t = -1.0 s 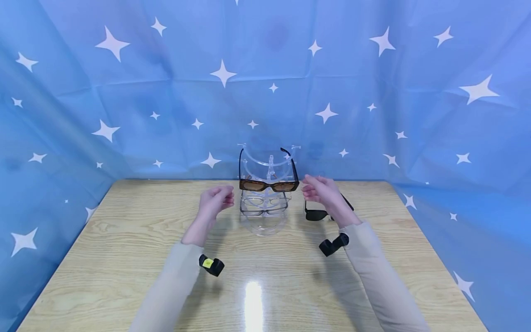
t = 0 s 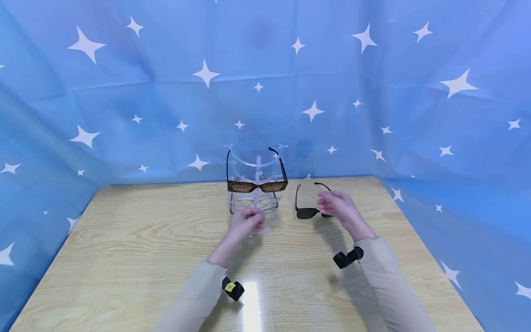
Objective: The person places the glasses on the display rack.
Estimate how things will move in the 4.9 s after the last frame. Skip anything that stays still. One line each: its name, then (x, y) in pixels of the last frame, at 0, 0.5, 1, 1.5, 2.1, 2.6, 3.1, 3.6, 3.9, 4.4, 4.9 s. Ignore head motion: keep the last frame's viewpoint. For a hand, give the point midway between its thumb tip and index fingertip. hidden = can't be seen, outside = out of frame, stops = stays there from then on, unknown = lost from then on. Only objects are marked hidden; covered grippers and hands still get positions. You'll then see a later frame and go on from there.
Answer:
black sunglasses: (317, 211) (317, 211) (317, 211) (320, 211) (326, 219) (335, 227) (339, 229) (333, 218) (323, 210) (302, 196) (275, 184)
left hand: (271, 215) (300, 217) (305, 210) (304, 205) (310, 210) (317, 212) (321, 209) (313, 195) (302, 186) (280, 171) (252, 159)
right hand: (327, 195) (342, 197) (350, 193) (348, 197) (355, 206) (365, 212) (372, 212) (371, 200) (362, 190) (341, 174) (314, 161)

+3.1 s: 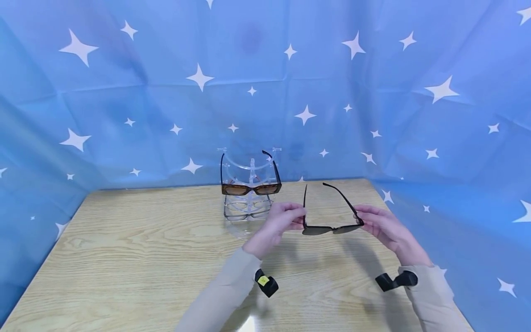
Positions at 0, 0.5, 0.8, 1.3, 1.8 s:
black sunglasses: (332, 229) (327, 217) (317, 208) (297, 195) (272, 184)
left hand: (314, 210) (306, 197) (295, 187) (274, 173) (246, 161)
right hand: (363, 213) (362, 201) (353, 191) (333, 176) (307, 163)

